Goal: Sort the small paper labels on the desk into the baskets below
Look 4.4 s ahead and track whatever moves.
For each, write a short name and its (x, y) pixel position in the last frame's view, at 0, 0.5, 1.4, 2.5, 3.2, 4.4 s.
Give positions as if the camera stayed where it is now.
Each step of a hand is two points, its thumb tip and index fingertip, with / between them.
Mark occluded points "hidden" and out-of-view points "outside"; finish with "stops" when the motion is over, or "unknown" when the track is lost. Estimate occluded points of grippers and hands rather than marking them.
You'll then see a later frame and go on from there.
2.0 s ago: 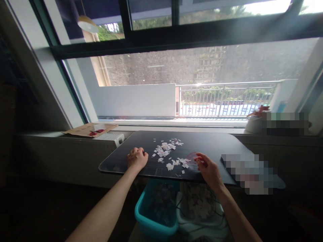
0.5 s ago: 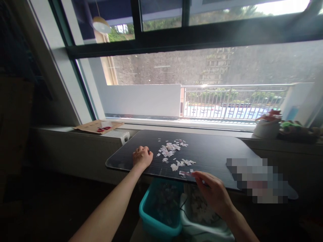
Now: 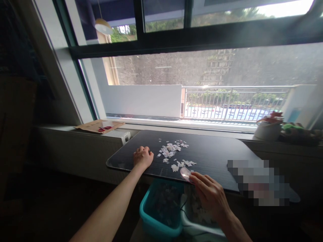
pink transparent protractor: (186, 174) (191, 169) (198, 175) (199, 178) (200, 168) (196, 160)
right hand: (197, 183)/(189, 178) (198, 172)/(194, 167) (204, 177)/(201, 175) (208, 181)/(203, 179) (207, 171)/(204, 169) (201, 160)/(199, 157)

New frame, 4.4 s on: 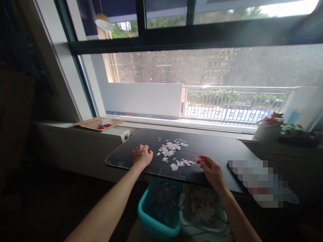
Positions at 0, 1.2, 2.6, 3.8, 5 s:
pink transparent protractor: (195, 159) (199, 159) (186, 164) (184, 164) (183, 166)
right hand: (200, 159)/(199, 156) (205, 160)/(202, 157) (192, 166)/(190, 164) (190, 167)/(187, 166) (189, 167)/(185, 167)

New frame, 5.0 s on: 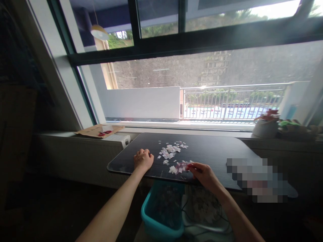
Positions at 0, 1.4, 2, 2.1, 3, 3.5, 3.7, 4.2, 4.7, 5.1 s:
pink transparent protractor: (184, 167) (182, 174) (180, 165) (185, 165) (180, 166) (178, 163) (183, 167) (189, 163) (190, 165) (184, 164)
small cluster of white paper labels: (180, 167) (181, 167) (178, 168) (181, 169) (180, 169) (180, 169) (181, 169) (186, 167) stops
right hand: (189, 168)/(186, 168) (189, 172)/(186, 173) (187, 166)/(184, 166) (190, 165)/(187, 165) (186, 168)/(183, 168) (185, 165)/(181, 166) (189, 168)/(187, 168) (194, 164)/(192, 164) (196, 165)/(194, 165) (191, 166)/(189, 164)

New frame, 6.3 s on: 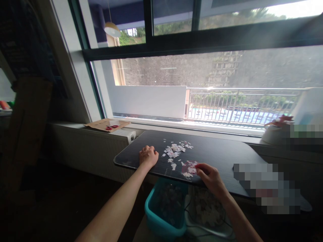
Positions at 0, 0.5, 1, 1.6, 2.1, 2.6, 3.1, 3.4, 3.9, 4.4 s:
pink transparent protractor: (190, 167) (197, 166) (192, 167) (194, 167) (187, 169) (186, 170) (188, 167) (184, 163) stops
right hand: (198, 170)/(195, 169) (203, 167)/(200, 167) (199, 170)/(195, 169) (200, 168)/(197, 168) (195, 172)/(192, 171) (194, 173)/(191, 172) (195, 169)/(192, 168) (191, 166)/(188, 165) stops

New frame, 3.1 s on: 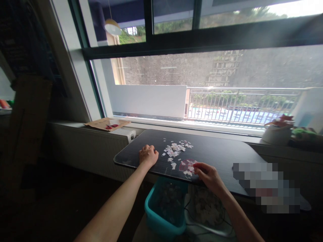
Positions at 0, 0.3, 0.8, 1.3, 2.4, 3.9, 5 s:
pink transparent protractor: (187, 166) (184, 163) (184, 163) (183, 163) (184, 163) (190, 160) (195, 162)
left hand: (156, 151)/(154, 151) (156, 151)/(154, 151) (156, 151)/(154, 151) (156, 151)/(154, 151) (155, 151)/(154, 151) (155, 151)/(155, 149) (171, 178)/(177, 173)
right hand: (195, 168)/(192, 167) (191, 165)/(188, 164) (190, 166)/(188, 164) (189, 167)/(187, 165) (190, 165)/(188, 164) (197, 163)/(195, 161) (201, 164)/(198, 163)

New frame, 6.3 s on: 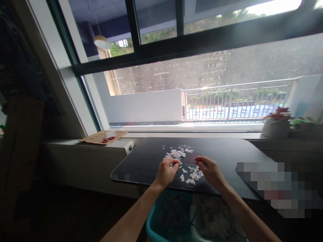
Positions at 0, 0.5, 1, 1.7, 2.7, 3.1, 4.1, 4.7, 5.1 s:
pink transparent protractor: (191, 160) (182, 161) (181, 160) (200, 162) (175, 167) (176, 167) (174, 167) (193, 167) (191, 168)
left hand: (179, 163)/(181, 164) (182, 161)/(184, 162) (182, 159)/(183, 161) (159, 159)/(161, 159) (158, 163)/(158, 162) stops
right hand: (199, 162)/(194, 161) (185, 161)/(183, 166) (184, 160)/(183, 166) (203, 165)/(204, 155) (180, 167)/(178, 167) (181, 167)/(179, 167) (180, 168)/(178, 168) (196, 167)/(196, 167) (194, 169)/(194, 170)

